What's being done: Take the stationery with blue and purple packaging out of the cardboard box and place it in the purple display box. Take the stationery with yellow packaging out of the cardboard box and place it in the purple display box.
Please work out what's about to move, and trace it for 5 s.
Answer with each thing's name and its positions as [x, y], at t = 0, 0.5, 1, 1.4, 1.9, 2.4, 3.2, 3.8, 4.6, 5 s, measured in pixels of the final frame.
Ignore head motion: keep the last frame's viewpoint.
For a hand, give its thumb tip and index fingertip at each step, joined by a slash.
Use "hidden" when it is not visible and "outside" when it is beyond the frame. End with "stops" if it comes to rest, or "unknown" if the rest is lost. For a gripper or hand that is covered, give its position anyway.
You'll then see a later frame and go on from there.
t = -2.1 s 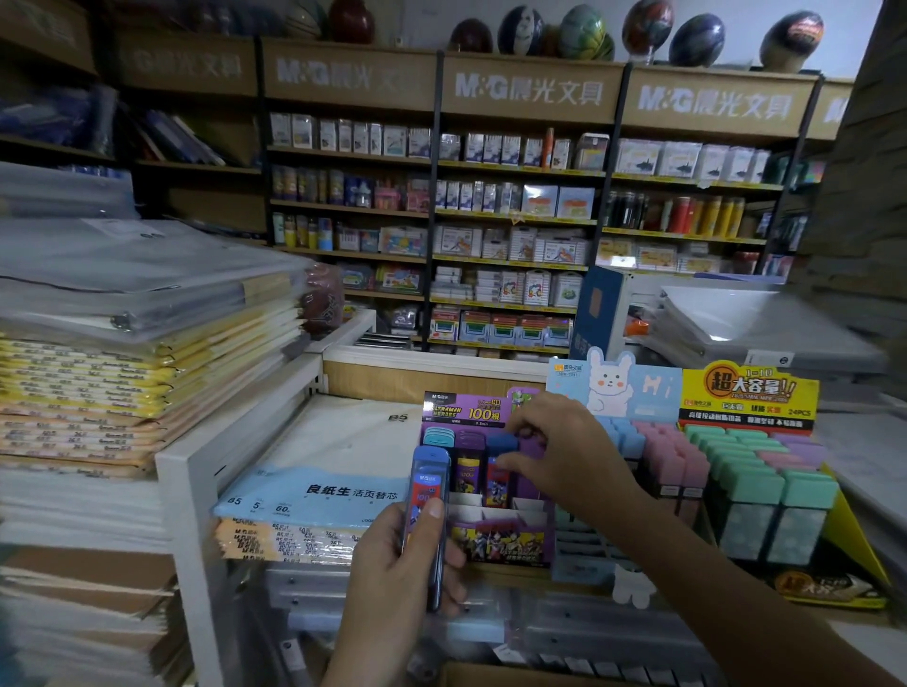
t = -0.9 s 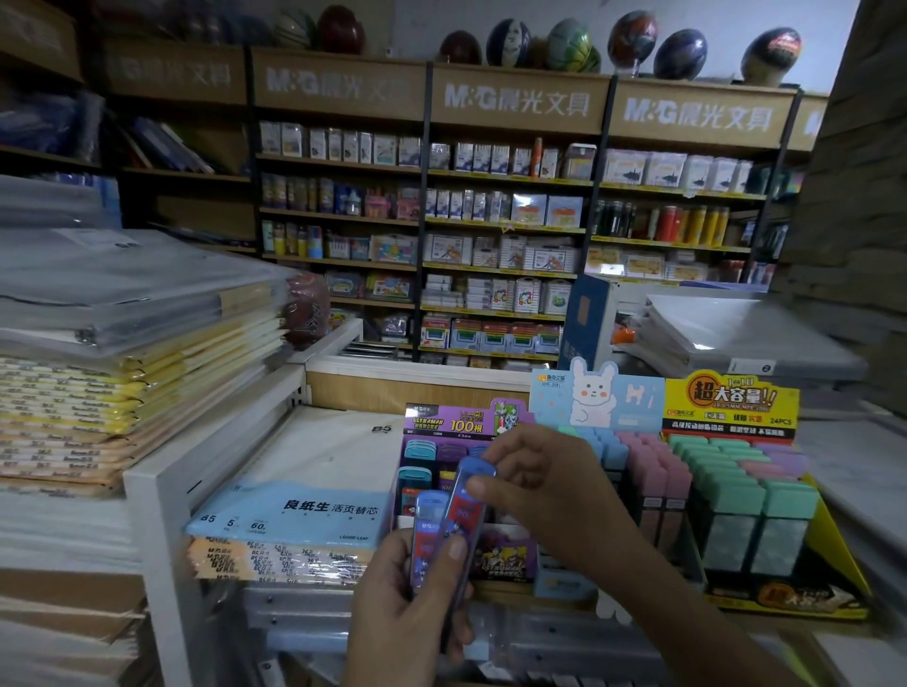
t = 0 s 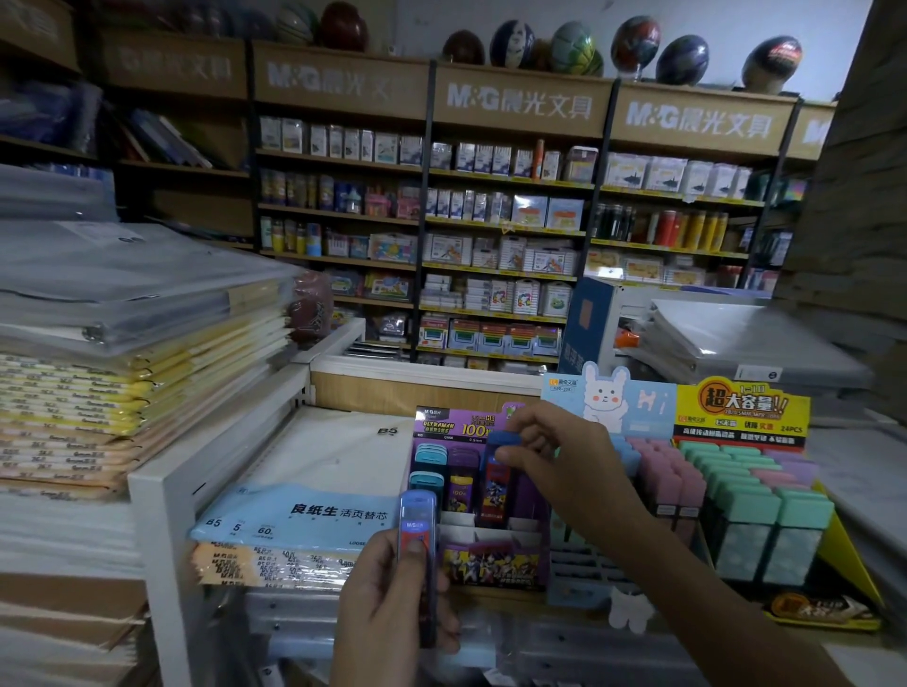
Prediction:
blue pencil lead case: [417, 547] [425, 537] [473, 488] [484, 488] [495, 492] [493, 501] stops
left hand: [413, 536]/[431, 564] [426, 535]/[444, 548] [489, 489]/[483, 497] [484, 484]/[493, 477] [496, 500]/[511, 472] [499, 511]/[492, 489] outside outside outside outside
right hand: [500, 456]/[511, 442] [508, 475]/[521, 457] [608, 558]/[603, 568] [613, 580]/[608, 580] [623, 577]/[602, 578] [618, 578]/[601, 578] outside outside outside outside

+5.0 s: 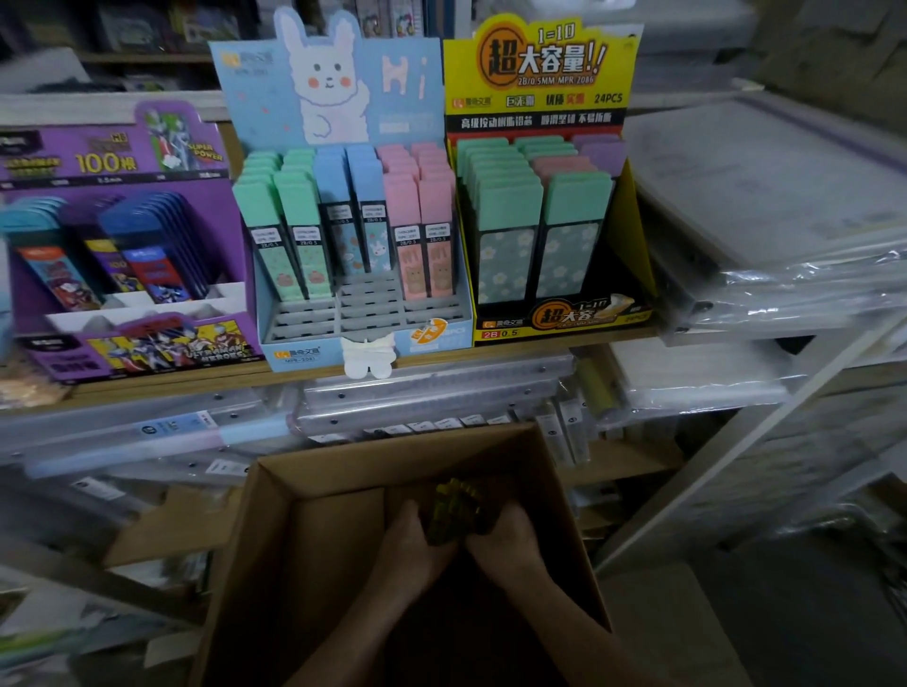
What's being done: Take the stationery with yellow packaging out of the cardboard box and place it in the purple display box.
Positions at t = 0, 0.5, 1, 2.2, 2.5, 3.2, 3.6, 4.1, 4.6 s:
bunch of yellow pencil lead cases: [455, 513] [459, 524] [447, 510] [418, 501] [387, 508] [192, 446] [49, 374] outside outside
yellow pencil lead case: hidden hidden hidden hidden hidden hidden [122, 364] [113, 137] [161, 183]
left hand: [463, 535]/[435, 515] [467, 533]/[438, 517] [465, 525]/[469, 530] [446, 508]/[446, 495] [433, 515]/[427, 495] [265, 467]/[250, 448] [86, 359]/[109, 353] [4, 347]/[55, 309] [52, 344]/[29, 306]
right hand: [467, 534]/[474, 515] [485, 531]/[484, 510] [465, 528]/[463, 517] [436, 503]/[417, 487] [413, 503]/[398, 487] [243, 453]/[239, 453] [71, 382]/[139, 363] [140, 98]/[103, 19] [175, 158]/[149, 125]

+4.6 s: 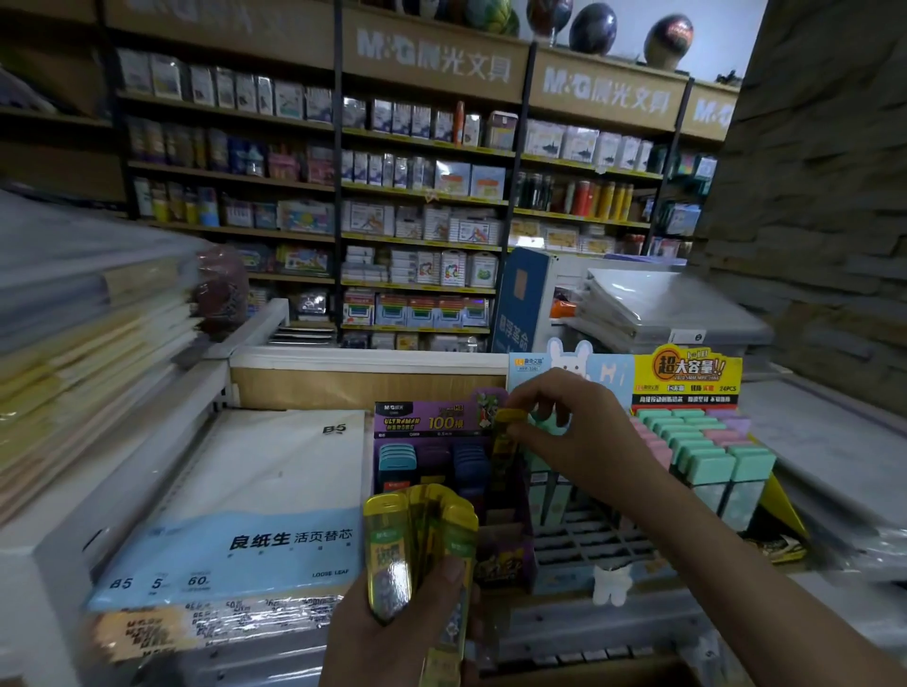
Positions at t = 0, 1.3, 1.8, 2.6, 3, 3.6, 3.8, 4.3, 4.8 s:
bunch of yellow pencil lead cases: [419, 559] [539, 557] [532, 550] [464, 551] [463, 535] [482, 531] [486, 525] [467, 521] [432, 486]
yellow pencil lead case: [505, 446] [529, 456] [529, 456] hidden hidden hidden hidden hidden hidden
yellow pencil lead case: hidden [575, 582] [571, 561] [518, 461] [507, 473] [526, 473] hidden hidden hidden
yellow pencil lead case: hidden hidden hidden [493, 557] [493, 542] [512, 537] [526, 534] [524, 508] [532, 437]
left hand: [462, 572]/[466, 542] [601, 558]/[569, 550] [591, 555]/[564, 547] [515, 546]/[487, 537] [512, 531]/[486, 526] [524, 531]/[499, 521] [533, 526]/[510, 513] [516, 522]/[487, 508] [477, 484]/[457, 474]
right hand: [511, 429]/[508, 412] [568, 522]/[564, 492] [568, 503]/[560, 472] [515, 425]/[510, 415] [500, 448]/[491, 435] [523, 434]/[520, 433] [526, 454]/[520, 442] [529, 462]/[531, 437] [543, 395]/[545, 383]

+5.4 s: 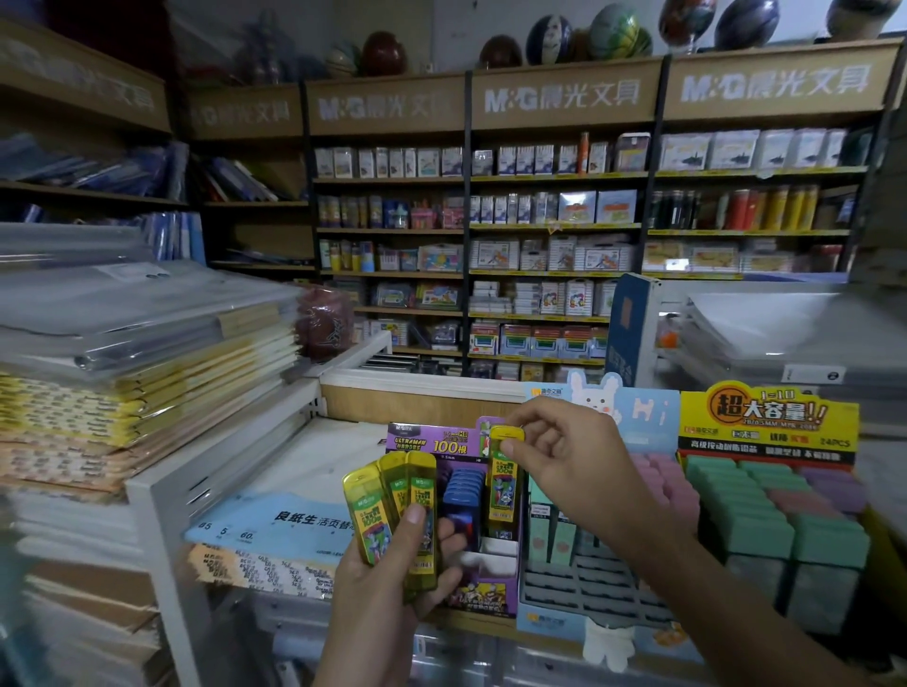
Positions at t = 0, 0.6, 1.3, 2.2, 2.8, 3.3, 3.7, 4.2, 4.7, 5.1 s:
bunch of yellow pencil lead cases: [393, 514] [391, 515] [415, 523] [376, 530] [386, 533] [395, 542] [425, 533] [422, 539] [401, 534] [399, 535]
yellow pencil lead case: [503, 482] [499, 509] hidden hidden hidden hidden hidden hidden hidden hidden
yellow pencil lead case: [421, 520] [418, 521] [458, 533] [502, 487] [499, 507] [498, 518] [502, 534] hidden hidden hidden
yellow pencil lead case: hidden hidden hidden hidden hidden hidden [455, 533] [479, 508] [501, 496] [496, 517]
left hand: [426, 519]/[429, 510] [421, 516]/[425, 509] [462, 534]/[469, 524] [408, 522]/[416, 518] [401, 514]/[423, 527] [400, 534]/[429, 538] [464, 532]/[460, 526] [428, 520]/[458, 527] [412, 515]/[431, 526] [407, 526]/[426, 524]
right hand: [503, 444]/[506, 431] [491, 506]/[502, 480] [466, 492]/[479, 467] [505, 456]/[500, 432] [497, 481]/[498, 464] [489, 510]/[500, 481] [473, 484]/[475, 475] [493, 468]/[509, 453] [499, 464]/[505, 446] [487, 511]/[494, 484]

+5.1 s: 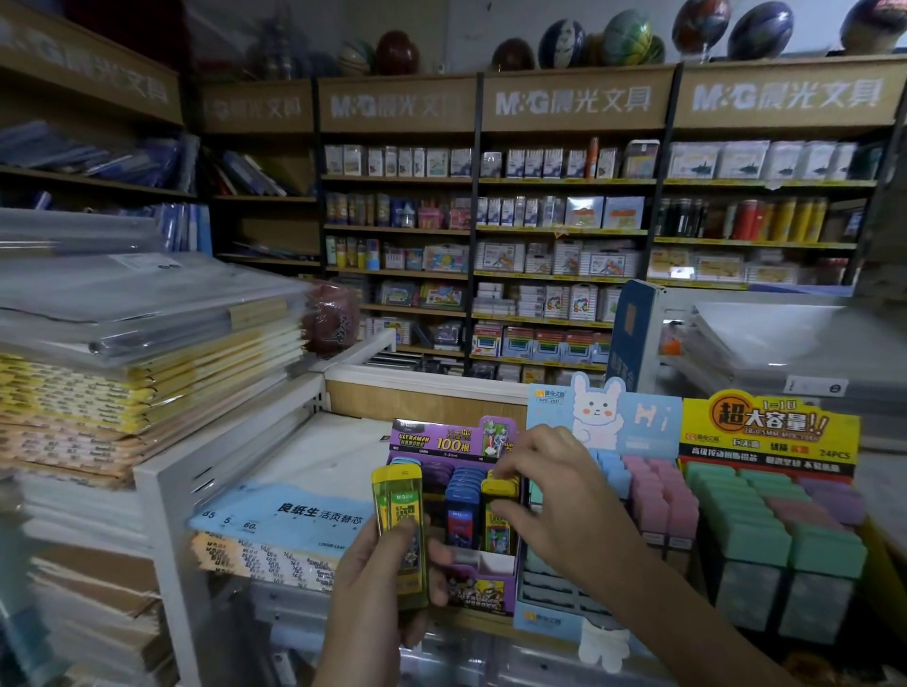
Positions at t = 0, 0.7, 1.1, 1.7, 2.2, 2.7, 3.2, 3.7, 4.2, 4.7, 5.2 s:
bunch of yellow pencil lead cases: [401, 530] [408, 524] [422, 528] [388, 548] [386, 540] [410, 520] [449, 499] [478, 505] [496, 521] [499, 533] [500, 536]
yellow pencil lead case: hidden [438, 532] [464, 534] [506, 497] [499, 519] [501, 524] [501, 524] [501, 524] hidden hidden hidden
left hand: [410, 521]/[428, 520] [434, 528]/[451, 522] [455, 542]/[462, 518] [399, 534]/[429, 545] [392, 528]/[409, 532] [415, 525]/[430, 527] [455, 500]/[476, 501] [478, 515]/[469, 512] [488, 527]/[478, 512] [486, 535]/[484, 540] [491, 539]/[488, 547]
right hand: [488, 509]/[496, 483] [493, 469]/[491, 466] [474, 495]/[478, 471] [510, 462]/[507, 444] [494, 516]/[499, 485] [529, 495]/[532, 481] [651, 479]/[644, 492] [674, 490]/[677, 513] stops

